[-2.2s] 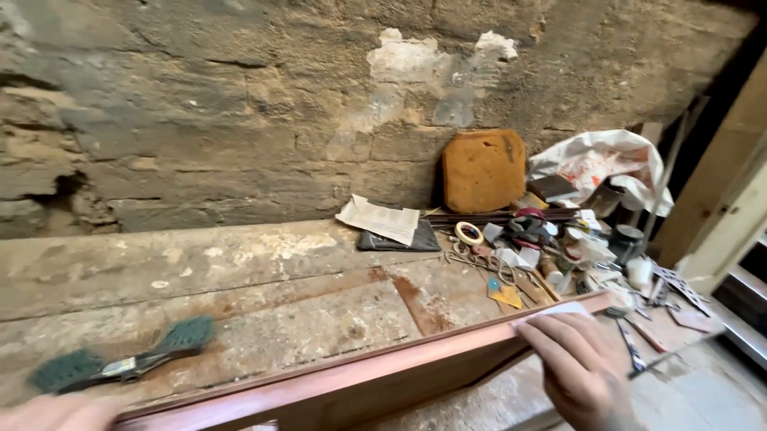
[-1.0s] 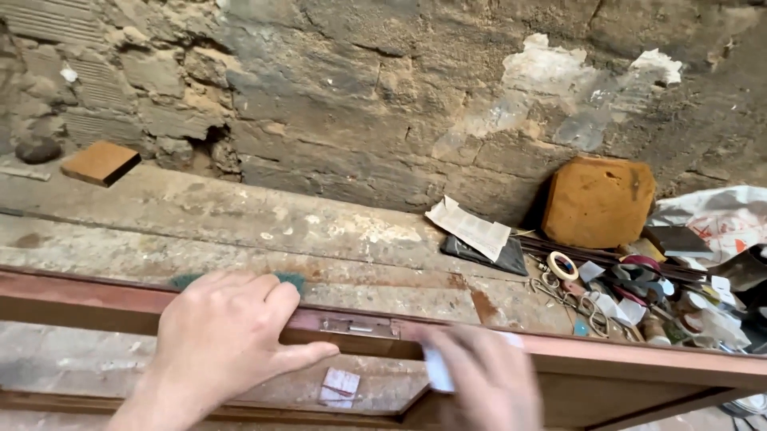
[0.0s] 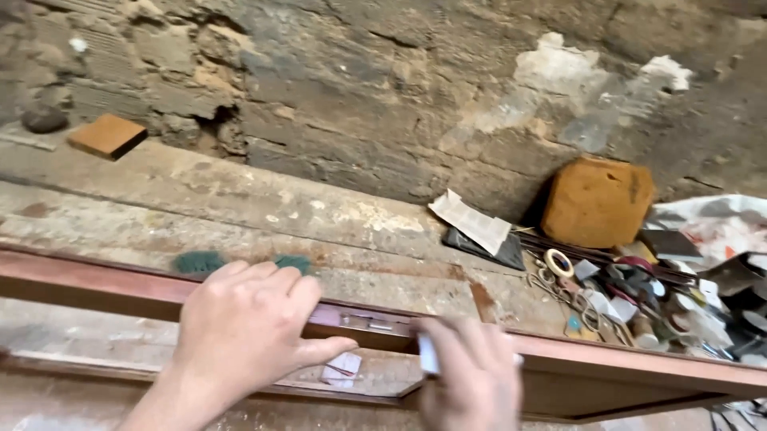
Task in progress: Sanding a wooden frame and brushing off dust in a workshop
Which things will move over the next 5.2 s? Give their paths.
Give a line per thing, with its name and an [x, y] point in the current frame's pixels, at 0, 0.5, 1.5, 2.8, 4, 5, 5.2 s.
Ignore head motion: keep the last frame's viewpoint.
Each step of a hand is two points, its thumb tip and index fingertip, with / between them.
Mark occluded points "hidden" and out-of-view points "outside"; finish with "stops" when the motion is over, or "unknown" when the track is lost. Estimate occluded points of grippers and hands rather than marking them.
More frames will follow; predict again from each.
wooden cabinet door frame: [354, 359] [364, 363] [365, 370] [366, 370] [360, 378] [358, 366] [362, 369]
folded white sandpaper: [449, 353] [473, 365] [570, 394] [474, 384] [484, 394] [604, 398] [500, 386]
left hand: [358, 344]/[289, 316] [354, 346]/[283, 319] [351, 356]/[281, 332] [348, 349]/[280, 327] [336, 352]/[272, 328] [339, 337]/[262, 323] [338, 340]/[270, 320]
right hand: [457, 368]/[421, 322] [485, 399]/[439, 333] [584, 412]/[543, 365] [431, 392]/[423, 362] [423, 407]/[420, 371] [593, 411]/[574, 380] [453, 390]/[432, 352]

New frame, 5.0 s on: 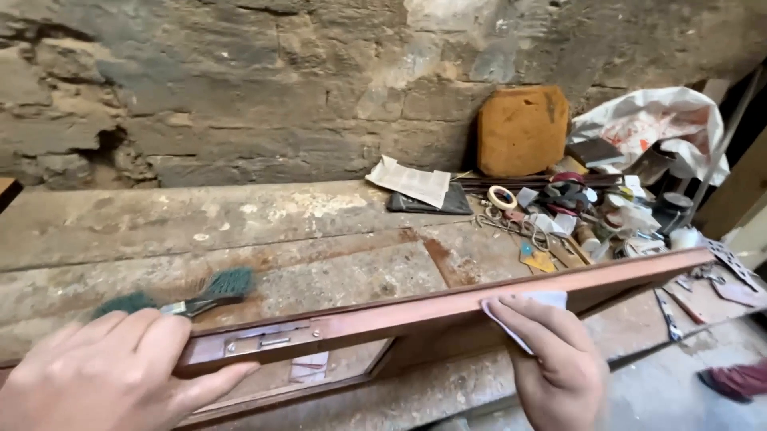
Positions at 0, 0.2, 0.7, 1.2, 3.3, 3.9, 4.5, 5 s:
wooden cabinet door frame: [288, 365] [293, 366] [292, 374] [292, 374] [303, 340] [268, 357] [209, 377] [218, 356]
folded white sandpaper: [525, 314] [413, 341] [428, 340] [527, 317] hidden [474, 250] [353, 260] [353, 255]
left hand: [259, 344]/[158, 360] [257, 347]/[168, 354] [259, 354]/[160, 364] [265, 354]/[164, 367] [240, 278]/[182, 301] [206, 245]/[204, 313] [197, 253]/[209, 304] [198, 254]/[207, 290]
right hand: [520, 328]/[494, 306] [362, 363]/[341, 330] [411, 369]/[365, 340] [539, 344]/[494, 303] unknown

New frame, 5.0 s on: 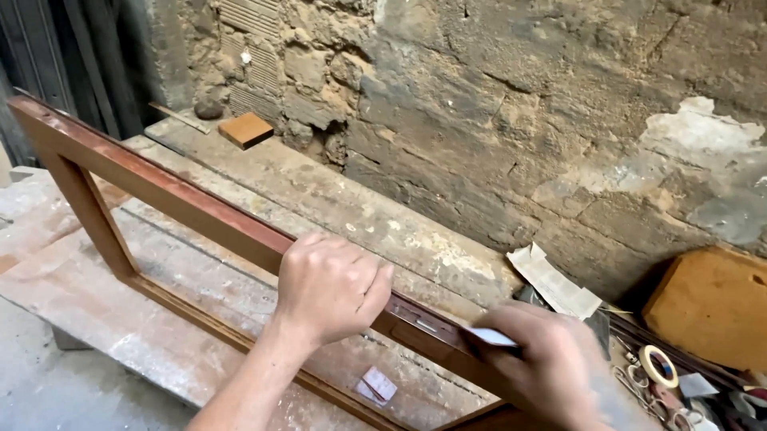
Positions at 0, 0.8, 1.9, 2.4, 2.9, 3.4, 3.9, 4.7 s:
wooden cabinet door frame: [354, 347] [356, 356] [357, 358] [351, 363] [353, 364] [352, 360] [352, 361] [352, 354]
folded white sandpaper: [494, 336] [492, 335] [495, 337] [502, 354] [482, 344] [493, 345] [493, 354] [498, 346]
right hand: [472, 344]/[474, 342] [464, 352]/[491, 357] [472, 359]/[497, 361] [472, 374]/[501, 372] [464, 372]/[487, 367] [469, 365]/[498, 366] [464, 367]/[489, 369] [475, 370]/[499, 368]

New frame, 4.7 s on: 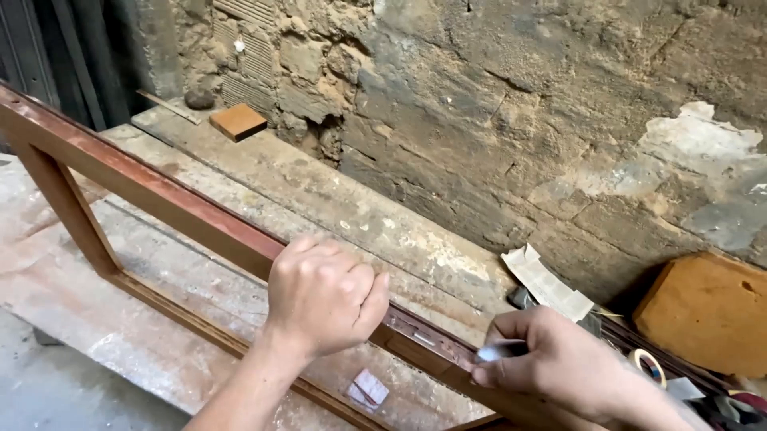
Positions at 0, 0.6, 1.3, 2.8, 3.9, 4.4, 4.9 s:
wooden cabinet door frame: [348, 359] [349, 359] [345, 363] [478, 389] outside [427, 401] [429, 376]
folded white sandpaper: [499, 351] [506, 353] [492, 355] outside outside outside [548, 419]
left hand: [389, 270]/[374, 283] [386, 271]/[365, 289] [385, 277]/[359, 300] [480, 335]/[458, 318] outside [470, 368]/[425, 358] [466, 378]/[428, 343]
right hand: [475, 376]/[500, 374] [476, 370]/[508, 366] [471, 383]/[505, 366] outside outside outside [563, 416]/[559, 392]

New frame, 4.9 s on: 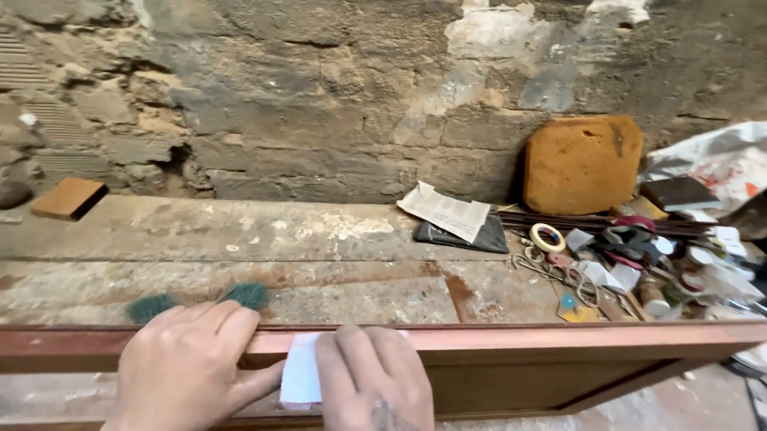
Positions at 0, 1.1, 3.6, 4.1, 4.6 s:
wooden cabinet door frame: [246, 377] [255, 396] hidden hidden [297, 377]
folded white sandpaper: [321, 365] [719, 370] hidden hidden [530, 348]
right hand: [332, 356]/[333, 334] [711, 387]/[686, 336] [735, 373]/[714, 345] [676, 354]/[663, 327] outside/[517, 337]

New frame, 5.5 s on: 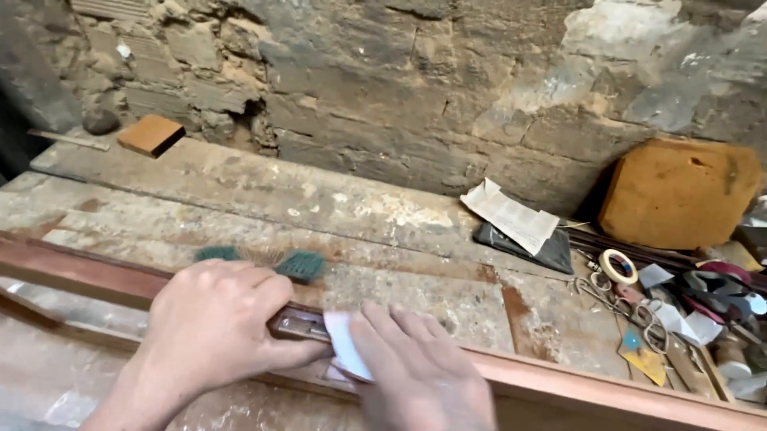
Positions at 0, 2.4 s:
wooden cabinet door frame: [312, 353] [439, 395]
left hand: [325, 346]/[269, 315] [590, 356]/[527, 353]
right hand: [408, 393]/[379, 348] outside

